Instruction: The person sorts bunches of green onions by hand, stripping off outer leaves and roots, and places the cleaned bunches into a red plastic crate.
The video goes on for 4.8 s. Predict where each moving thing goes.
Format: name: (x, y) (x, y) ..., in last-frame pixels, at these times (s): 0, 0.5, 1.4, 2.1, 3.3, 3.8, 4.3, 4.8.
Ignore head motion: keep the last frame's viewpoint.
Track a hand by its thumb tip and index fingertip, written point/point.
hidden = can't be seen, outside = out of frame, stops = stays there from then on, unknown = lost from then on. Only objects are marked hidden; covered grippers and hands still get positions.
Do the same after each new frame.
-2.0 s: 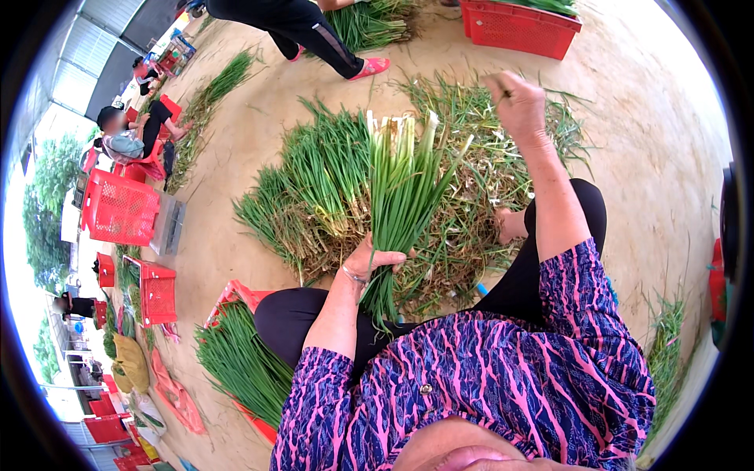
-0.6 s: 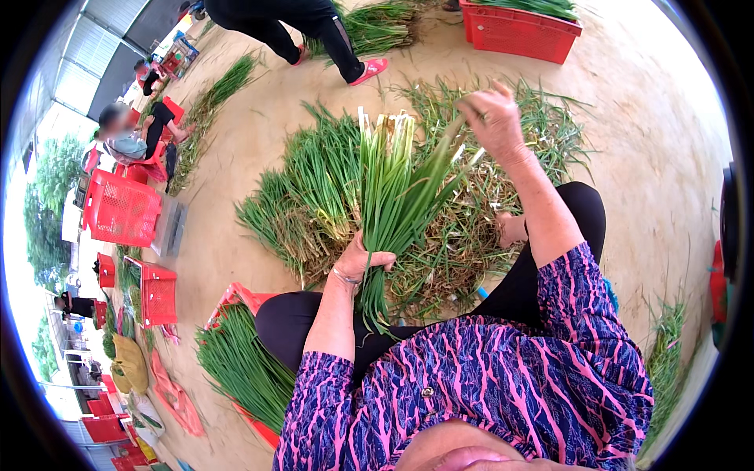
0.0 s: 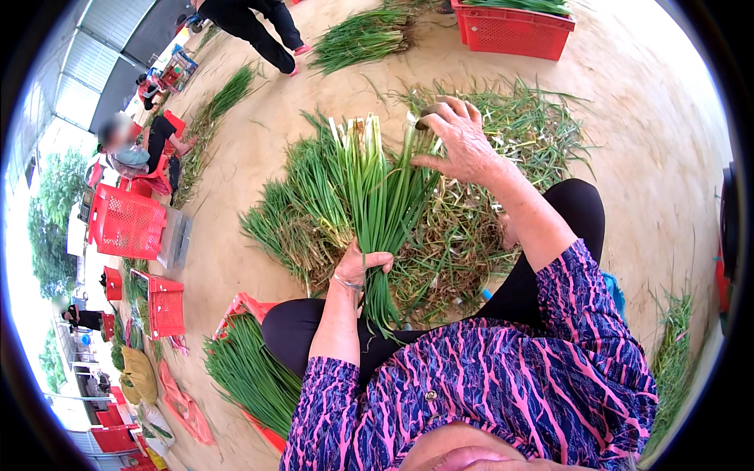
bunch of green onions: (379, 206) (382, 206) (378, 210) (381, 211) (379, 208) (378, 208) (368, 209) (358, 206)
left hand: (391, 255)/(393, 236) (391, 260)/(396, 245) (388, 259)/(392, 244) (391, 261)/(393, 245) (390, 257)/(390, 239) (386, 261)/(391, 238) (378, 252)/(382, 227) (366, 241)/(374, 220)
right hand: (418, 158)/(429, 122) (425, 149)/(428, 129) (447, 111)/(459, 86) (481, 90)/(475, 81) (438, 136)/(437, 123) (423, 165)/(418, 149) (424, 165)/(422, 162) (446, 258)/(439, 256)

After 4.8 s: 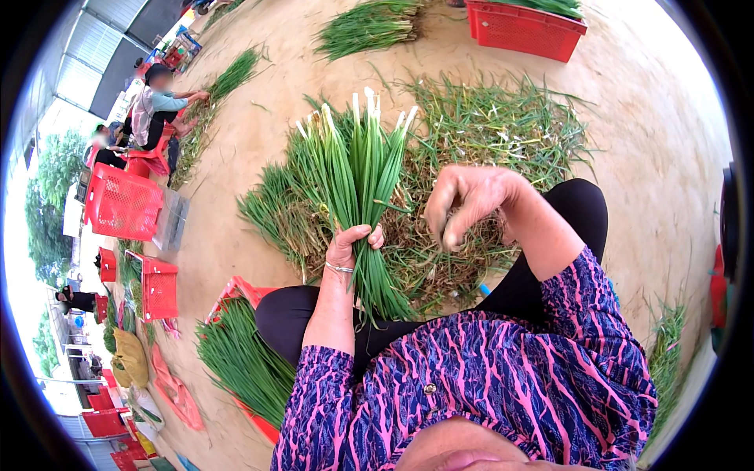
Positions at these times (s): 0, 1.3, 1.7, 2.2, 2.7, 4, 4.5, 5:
bunch of green onions: (359, 192) (384, 198) (386, 198) (400, 205) (400, 205) (408, 204) (396, 199) (400, 201)
left hand: (366, 228)/(375, 207) (390, 246)/(394, 224) (393, 242)/(393, 223) (403, 251)/(401, 221) (396, 254)/(398, 224) (408, 252)/(406, 215) (400, 244)/(395, 216) (403, 248)/(401, 214)
right hand: (451, 247)/(443, 245) (439, 119)/(455, 127) (478, 75)/(486, 88) (419, 157)/(420, 147) (474, 88)/(476, 83) (441, 131)/(447, 128) (505, 79)/(511, 68) (426, 150)/(422, 138)

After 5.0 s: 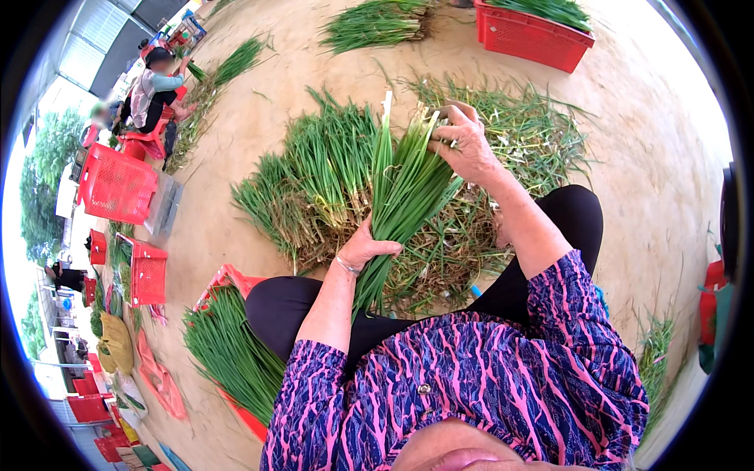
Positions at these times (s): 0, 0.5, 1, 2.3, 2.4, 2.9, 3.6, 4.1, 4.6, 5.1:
bunch of green onions: (401, 198) (382, 186) (390, 191) (421, 196) (421, 196) (423, 203) (392, 191) (410, 191) stops
left hand: (401, 245)/(401, 211) (395, 227)/(389, 204) (409, 229)/(393, 186) (413, 244)/(410, 199) (414, 245)/(411, 200) (413, 252)/(414, 209) (390, 236)/(384, 192) (406, 237)/(401, 194) (392, 232)/(400, 190) (387, 227)/(405, 187)
right hand: (431, 149)/(428, 137) (497, 81)/(493, 79) (398, 182)/(401, 184) (449, 132)/(455, 129) (469, 106)/(469, 105) (446, 154)/(449, 144) (596, 80)/(601, 81) (454, 131)/(460, 125) (511, 88)/(511, 83) (497, 92)/(503, 93)

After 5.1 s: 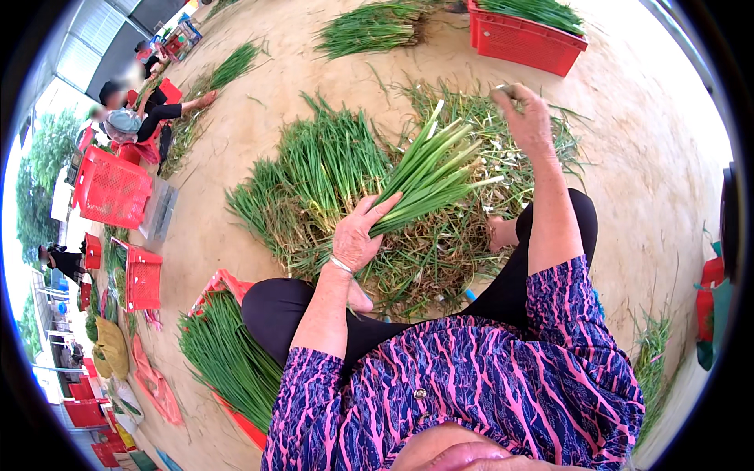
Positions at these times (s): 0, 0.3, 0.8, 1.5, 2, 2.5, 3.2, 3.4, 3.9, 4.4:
bunch of green onions: (406, 194) (381, 177) (389, 180) (355, 162) (414, 189) (392, 195) (401, 198) (407, 200) (378, 200) (405, 204)
left hand: (381, 232)/(399, 192) (360, 222)/(373, 176) (370, 218)/(383, 170) (354, 206)/(341, 157) (424, 223)/(377, 159) (401, 237)/(418, 212) (421, 242)/(422, 224) (421, 248)/(423, 228) (398, 228)/(405, 212) (408, 251)/(412, 226)
right hand: (490, 96)/(497, 97) (505, 105)/(511, 97) (426, 163)/(421, 155) (453, 150)/(480, 121) (410, 167)/(407, 162) (397, 215)/(389, 182) (412, 149)/(414, 121) (419, 155)/(413, 136) (415, 172)/(415, 170) (435, 114)/(431, 87)

